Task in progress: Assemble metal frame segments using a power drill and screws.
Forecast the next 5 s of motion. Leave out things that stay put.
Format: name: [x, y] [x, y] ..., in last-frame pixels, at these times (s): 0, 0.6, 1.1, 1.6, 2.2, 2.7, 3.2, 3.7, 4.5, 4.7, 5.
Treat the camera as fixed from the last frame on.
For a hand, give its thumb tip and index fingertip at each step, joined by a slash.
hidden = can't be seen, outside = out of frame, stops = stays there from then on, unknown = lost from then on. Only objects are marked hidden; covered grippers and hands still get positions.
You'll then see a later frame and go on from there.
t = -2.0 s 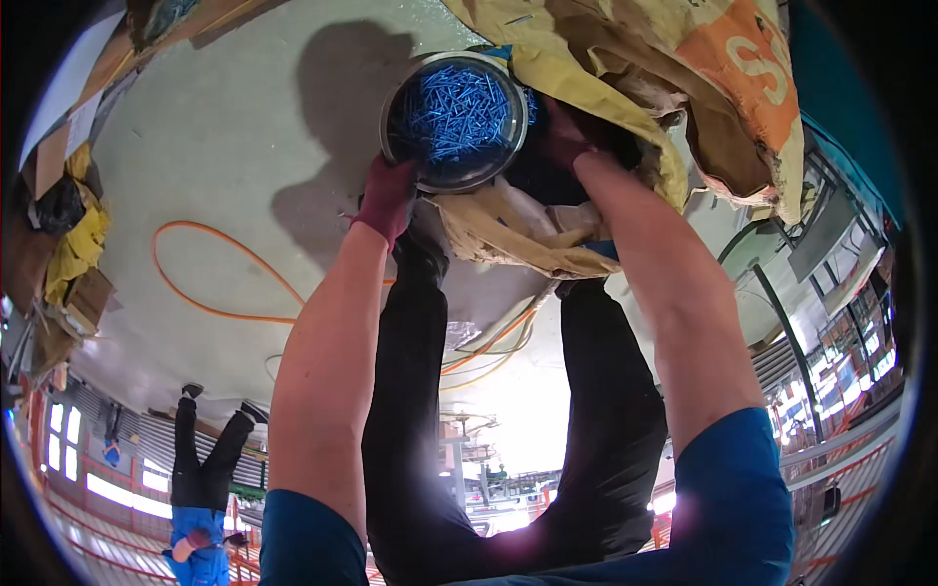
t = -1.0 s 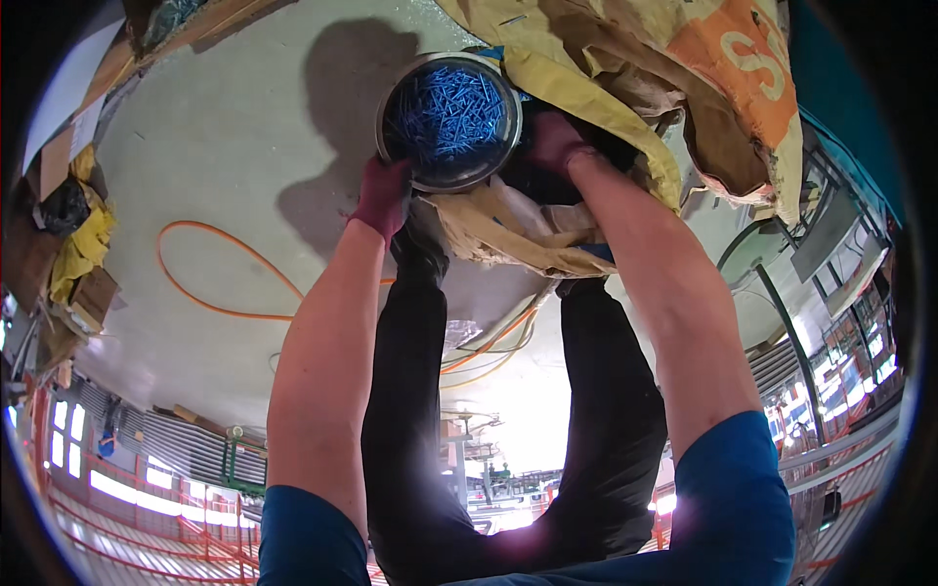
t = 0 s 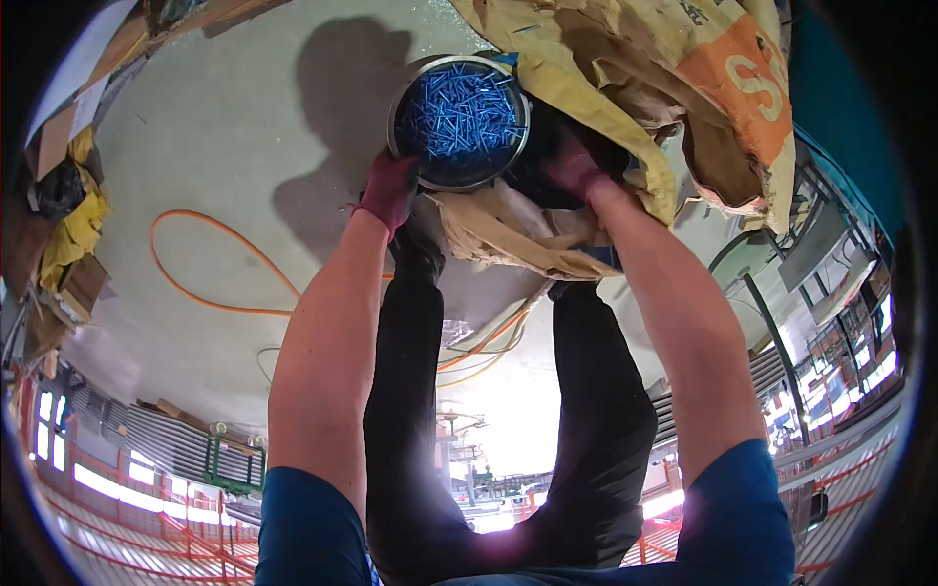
round metal bowl of blue screws: [459, 123] [447, 124] [439, 126] [435, 125] [435, 126] [436, 127] [440, 127] [434, 127] [436, 126] [455, 122] [438, 127]
right hand: [525, 156]/[542, 113] [500, 183]/[515, 145] [497, 188]/[508, 150] [499, 189]/[507, 155] [505, 191]/[506, 159] [494, 192]/[498, 163] stops

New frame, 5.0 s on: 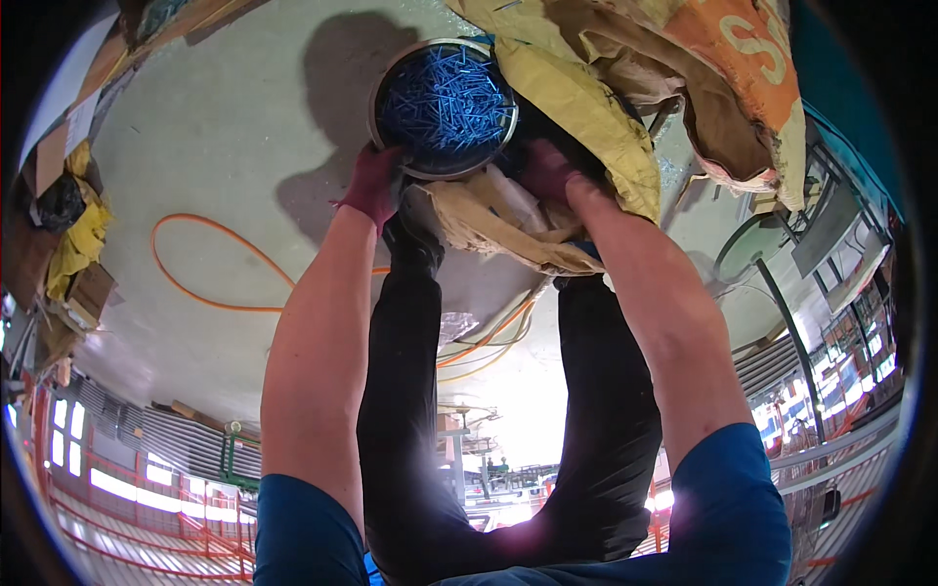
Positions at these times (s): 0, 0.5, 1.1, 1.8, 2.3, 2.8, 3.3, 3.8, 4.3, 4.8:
round metal bowl of blue screws: [443, 108] [447, 111] [499, 123] [623, 402] [598, 561] [693, 551] [679, 516] [634, 517] [594, 527] [572, 527]
left hand: [411, 149]/[410, 127] [416, 150]/[414, 126] [452, 156]/[457, 136] [511, 450]/[529, 406] outside/[559, 571] [672, 560]/[684, 548] [690, 501]/[687, 495] [651, 519]/[646, 511] [613, 521]/[610, 520] [573, 529]/[574, 526]
right hand: [509, 169]/[512, 151] [531, 160]/[542, 134] [495, 194]/[519, 132] [712, 568]/[704, 562] [622, 583]/[642, 563] [676, 577]/[685, 546] [665, 546]/[660, 530] [623, 533]/[620, 515] [588, 540]/[583, 529] [570, 532]/[563, 524]

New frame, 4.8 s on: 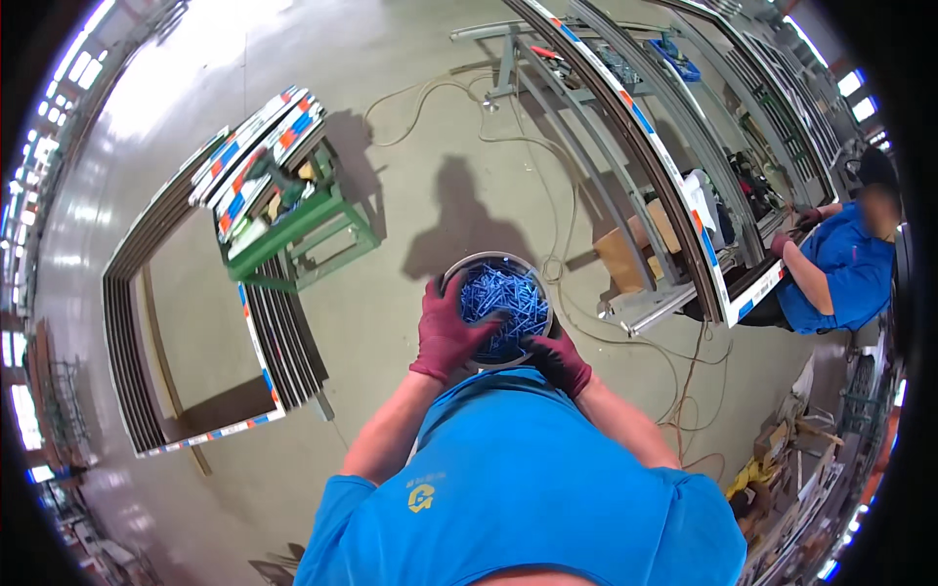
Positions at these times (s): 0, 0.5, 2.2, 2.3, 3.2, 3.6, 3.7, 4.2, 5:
round metal bowl of blue screws: [495, 309] [467, 121] outside outside outside outside outside outside outside
left hand: [498, 316]/[464, 272] [448, 122]/[436, 111] outside outside outside outside outside outside outside
right hand: [527, 340]/[523, 300] [496, 147]/[491, 133] outside outside outside outside outside outside outside

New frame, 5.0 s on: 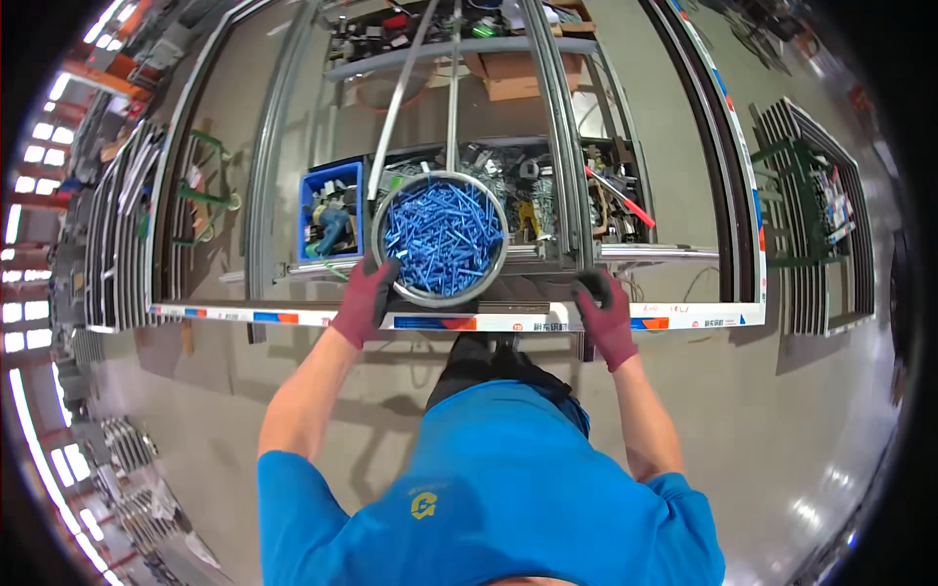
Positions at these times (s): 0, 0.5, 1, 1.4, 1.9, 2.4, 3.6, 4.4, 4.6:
round metal bowl of blue screws: [440, 239] [496, 204] [491, 215] [503, 217] [509, 207] [509, 195] stops
left hand: [397, 260]/[401, 247] [466, 218]/[464, 215] [474, 239]/[473, 231] [472, 252]/[474, 245] [489, 246]/[490, 241] [442, 228]/[436, 221] [560, 541]/[563, 533] [562, 551]/[568, 543] [524, 574]/[530, 566]
right hand: [577, 291]/[579, 279] [590, 300]/[596, 289] [594, 312]/[600, 299] [598, 313]/[602, 303] [600, 310]/[603, 302] [597, 318]/[604, 312] [608, 517]/[608, 499] outside outside

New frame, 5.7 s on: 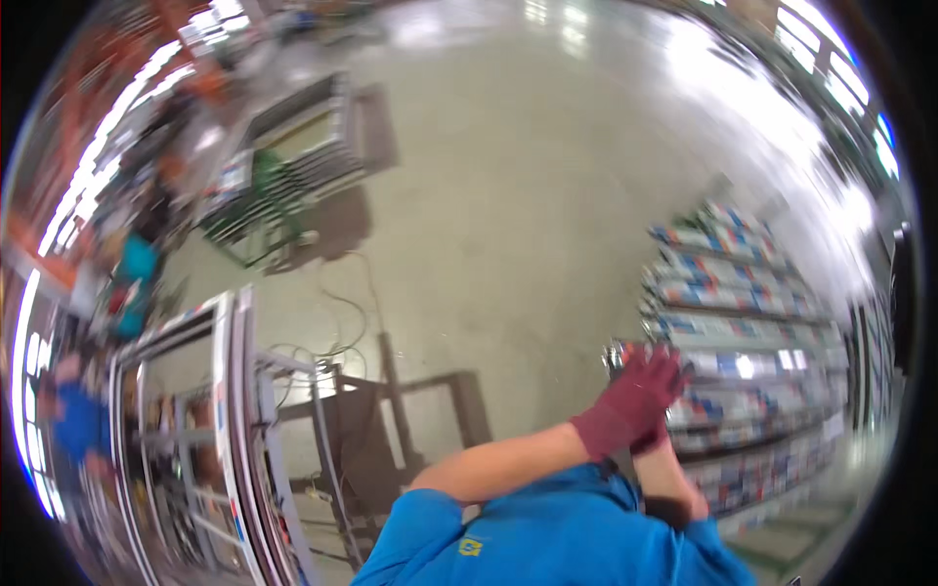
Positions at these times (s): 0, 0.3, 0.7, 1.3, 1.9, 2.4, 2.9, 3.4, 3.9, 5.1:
brown metal profile with white printed film: [725, 363] [687, 374] [629, 372] [472, 385] [242, 399] [195, 458] [171, 446] [177, 440] [169, 432] [183, 455]
left hand: [666, 398]/[681, 374] [572, 382]/[572, 375] [477, 383]/[480, 373] [284, 476]/[255, 449] outside [286, 514]/[287, 536] [229, 471]/[238, 491] [204, 462]/[215, 463] [225, 460]/[233, 458] [184, 470]/[195, 470]
right hand: [640, 387]/[636, 371] [621, 394]/[601, 390] [673, 370]/[652, 359] [474, 411]/[453, 398] [214, 462]/[219, 467] [179, 470]/[189, 474] [151, 447]/[163, 459] [204, 448]/[211, 460] [184, 446]/[190, 458] [204, 464]/[208, 462]

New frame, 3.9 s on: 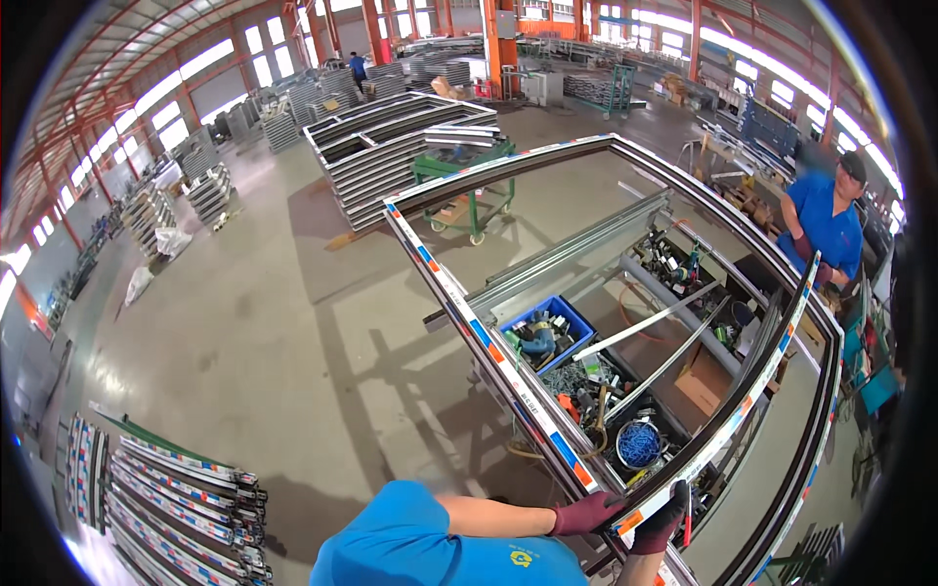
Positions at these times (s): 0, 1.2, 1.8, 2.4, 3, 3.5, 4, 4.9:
brown metal profile with white printed film: [740, 403] [719, 411] [714, 426] [711, 418] [705, 407] [690, 426] [679, 419] [677, 464]
black and silver pneumatic tool with hose: [588, 412] [588, 412] [588, 412] [588, 412] [588, 412] [588, 412] [588, 412] [571, 419]
left hand: [624, 508]/[621, 507] [658, 481]/[649, 482] [651, 492]/[646, 490] [652, 482]/[644, 479] [655, 465]/[650, 466] [636, 486]/[630, 484] [626, 484]/[613, 480] [574, 419]/[574, 417]
right hand: [684, 485]/[672, 471] [647, 487]/[649, 481] [589, 542]/[596, 540] [614, 515]/[625, 511] [675, 550]/[680, 552] [670, 558]/[674, 560] [671, 561]/[677, 559] [483, 550]/[476, 554]

